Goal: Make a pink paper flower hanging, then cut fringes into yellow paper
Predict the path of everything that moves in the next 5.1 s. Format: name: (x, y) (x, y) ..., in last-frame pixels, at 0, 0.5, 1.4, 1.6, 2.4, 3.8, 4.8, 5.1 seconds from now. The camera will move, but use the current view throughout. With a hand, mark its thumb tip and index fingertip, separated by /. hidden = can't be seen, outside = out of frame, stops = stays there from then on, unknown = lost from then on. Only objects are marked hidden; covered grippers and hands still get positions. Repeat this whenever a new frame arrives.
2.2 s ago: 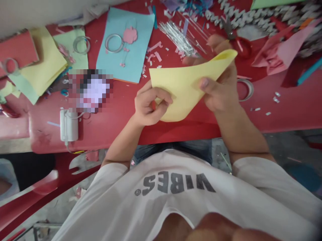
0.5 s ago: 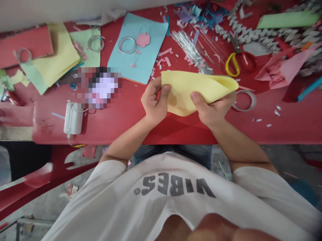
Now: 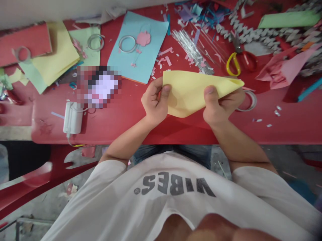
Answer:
yellow paper sheet: (193, 90) (194, 90) (192, 91) (193, 90) (192, 90) (197, 71) (198, 72) (198, 80)
left hand: (165, 91)/(166, 80) (164, 90)/(167, 81) (163, 89)/(165, 82) (164, 89)/(165, 82) (164, 85)/(166, 82) (170, 82)/(170, 87) (169, 85)/(169, 87) (169, 87)/(171, 87)
right hand: (207, 88)/(207, 88) (214, 88)/(212, 87) (230, 84)/(221, 82) (234, 82)/(224, 82) (240, 79)/(225, 81) (198, 84)/(201, 78) (198, 86)/(202, 83) (198, 91)/(201, 87)

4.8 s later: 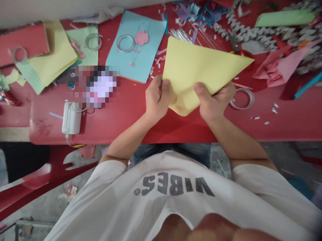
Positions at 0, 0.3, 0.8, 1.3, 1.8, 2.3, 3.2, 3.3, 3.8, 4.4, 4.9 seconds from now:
yellow paper sheet: (196, 70) (196, 79) (195, 74) (186, 66) (177, 60) (190, 47) (195, 48) (196, 47) (196, 48) (187, 62) (174, 81)
left hand: (168, 84)/(168, 86) (167, 85)/(169, 86) (166, 84)/(166, 88) (157, 74)/(157, 88) (148, 67)/(150, 84) (158, 78)/(156, 67) (161, 79)/(157, 70) (161, 78)/(158, 71) (158, 76)/(156, 67) (157, 73)/(155, 66) (148, 68)/(147, 61)
right hand: (196, 84)/(200, 82) (196, 89)/(199, 86) (193, 87)/(197, 85) (184, 89)/(188, 82) (201, 76)/(195, 86) (210, 71)/(205, 76) (207, 74)/(206, 72) (209, 73)/(207, 73) (208, 73)/(207, 75) (201, 76)/(201, 79) (187, 84)/(188, 82)

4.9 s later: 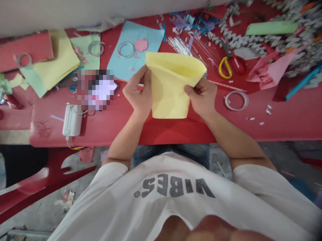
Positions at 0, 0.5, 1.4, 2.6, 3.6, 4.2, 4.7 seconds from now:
yellow paper sheet: (172, 84) (173, 86) (184, 93) (182, 96) (189, 73) (183, 67) (183, 66)
left hand: (147, 72)/(147, 66) (147, 71)/(148, 68) (160, 80)/(159, 74) (161, 76)/(161, 77) (165, 80)/(164, 75) (156, 76)/(153, 70) (156, 76)/(153, 70)
right hand: (185, 87)/(186, 85) (184, 87)/(183, 85) (217, 68)/(210, 85) (220, 68)/(212, 88) (219, 69)/(217, 90) (207, 72)/(200, 85) (205, 73)/(203, 89)

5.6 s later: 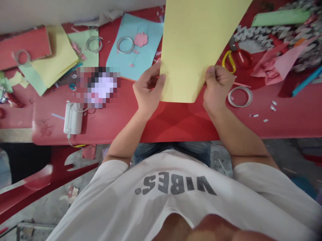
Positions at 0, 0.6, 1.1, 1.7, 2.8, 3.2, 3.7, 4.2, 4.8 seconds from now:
yellow paper sheet: (194, 42) (187, 39) (182, 38) (176, 39) (188, 50) (197, 62) (193, 64) (193, 65) (192, 66)
left hand: (164, 76)/(159, 64) (158, 72)/(153, 63) (152, 71)/(149, 61) (150, 69)/(145, 59) (158, 74)/(158, 66) (134, 62)/(134, 59) (123, 61)/(123, 60) (125, 70)/(123, 61) (122, 96)/(110, 86)
right hand: (211, 65)/(208, 83) (202, 69)/(201, 85) (195, 73)/(192, 81) (193, 76)/(191, 72) (210, 63)/(210, 82) (212, 60)/(211, 81) (210, 61)/(211, 81) unknown

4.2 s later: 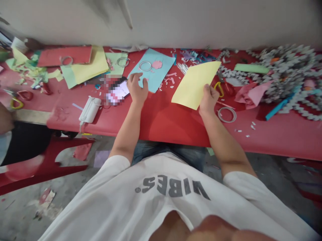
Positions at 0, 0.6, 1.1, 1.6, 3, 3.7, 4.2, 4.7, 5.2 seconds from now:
yellow paper sheet: (192, 86) (192, 87) (192, 87) (191, 87) (181, 93) (184, 101) (180, 93) (191, 92) (175, 90)
left hand: (143, 81)/(143, 75) (135, 99)/(127, 90) (134, 98)/(125, 88) (134, 98)/(126, 89) (177, 87)/(176, 88) unknown

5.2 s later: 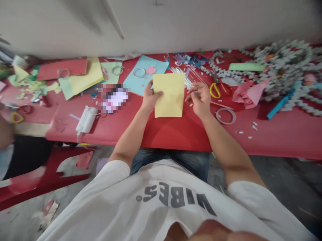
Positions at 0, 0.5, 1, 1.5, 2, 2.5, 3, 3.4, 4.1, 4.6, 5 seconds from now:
yellow paper sheet: (169, 94) (172, 94) (171, 98) (172, 103) (173, 92) (178, 102) (179, 113) (179, 95) (180, 101) stops
left hand: (165, 91)/(159, 81) (163, 87)/(163, 87) (155, 82)/(157, 85) (159, 85)/(159, 87) (168, 92)/(167, 92) (164, 95)/(167, 93) (173, 114)/(176, 109) (176, 101)/(176, 97) (171, 95)/(171, 95) (169, 92)/(169, 93) (168, 90)/(168, 92)
right hand: (191, 91)/(190, 86) (181, 97)/(183, 98) (181, 97)/(181, 96) (182, 94)/(182, 94) (180, 98)/(181, 94) (187, 94)/(186, 93) (184, 98)/(182, 97) (192, 88)/(191, 90) (194, 91)/(189, 96) (193, 92)/(189, 95) (192, 93)/(190, 91)

